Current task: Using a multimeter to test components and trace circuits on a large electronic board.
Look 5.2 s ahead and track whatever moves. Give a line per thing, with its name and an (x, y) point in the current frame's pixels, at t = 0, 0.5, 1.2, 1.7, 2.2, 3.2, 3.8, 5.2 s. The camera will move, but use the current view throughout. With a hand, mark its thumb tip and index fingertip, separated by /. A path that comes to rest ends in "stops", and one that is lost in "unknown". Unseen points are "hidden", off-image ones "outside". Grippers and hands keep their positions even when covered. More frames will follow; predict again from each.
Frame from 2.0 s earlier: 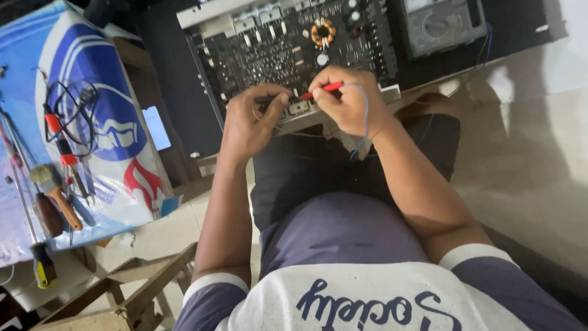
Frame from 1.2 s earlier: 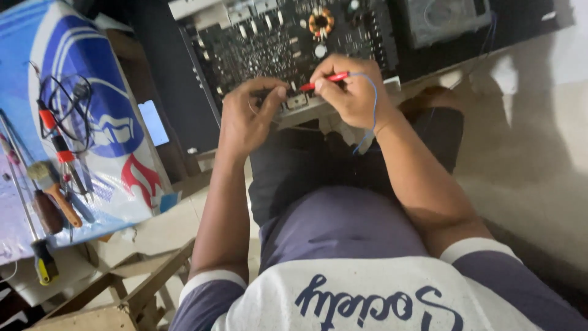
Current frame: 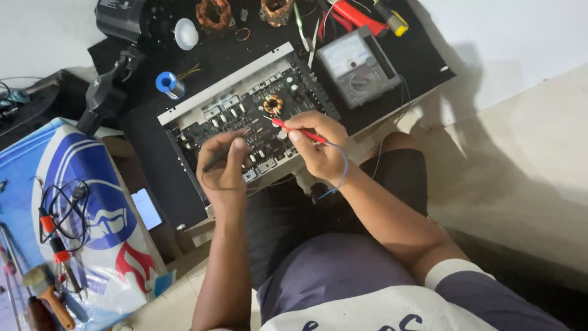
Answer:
red multimeter probe: (300, 131) (281, 153) (276, 159) (273, 166) (333, 198) (313, 197) (340, 194) hidden
black multimeter probe: (221, 155) (225, 160) (223, 162) (219, 168) (279, 204) (255, 200) (279, 201) (290, 203)
left hand: (239, 141)/(233, 137) (252, 138)/(245, 140) (253, 141)/(240, 146) (247, 148)/(235, 153) (320, 187)/(302, 193) (285, 180)/(270, 188) (309, 190)/(293, 188) (303, 203)/(301, 192)
right hand: (289, 129)/(283, 124) (274, 153)/(265, 147) (367, 83)/(407, 37) (373, 94)/(384, 71) (339, 207)/(330, 193) (335, 210)/(333, 209) (347, 207)/(331, 193) unknown

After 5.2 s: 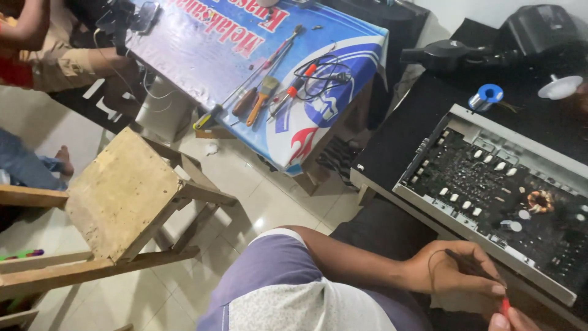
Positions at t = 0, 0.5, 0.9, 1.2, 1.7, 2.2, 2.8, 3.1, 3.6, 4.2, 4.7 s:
red multimeter probe: hidden outside outside outside (577, 281) (510, 231) (495, 226) stops
black multimeter probe: (472, 268) (469, 271) (467, 272) (467, 273) (478, 193) (461, 189) (454, 193) (455, 193) (449, 196) stops
left hand: (489, 286)/(492, 277) (494, 291)/(486, 283) (497, 295)/(485, 284) (499, 296)/(486, 284) (502, 204)/(502, 195) (481, 196)/(482, 195) (472, 203)/(474, 200) (465, 202)/(470, 200) (458, 203)/(464, 200) stops

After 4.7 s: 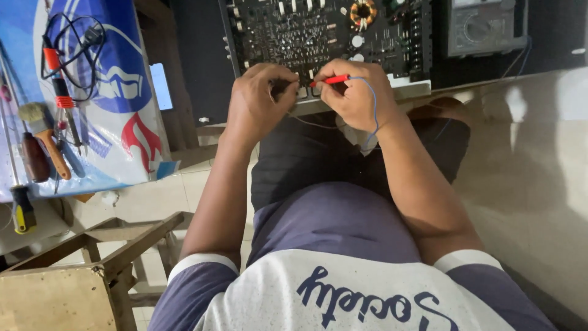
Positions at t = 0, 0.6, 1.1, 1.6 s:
red multimeter probe: (331, 80) (332, 78) (332, 82) (325, 66)

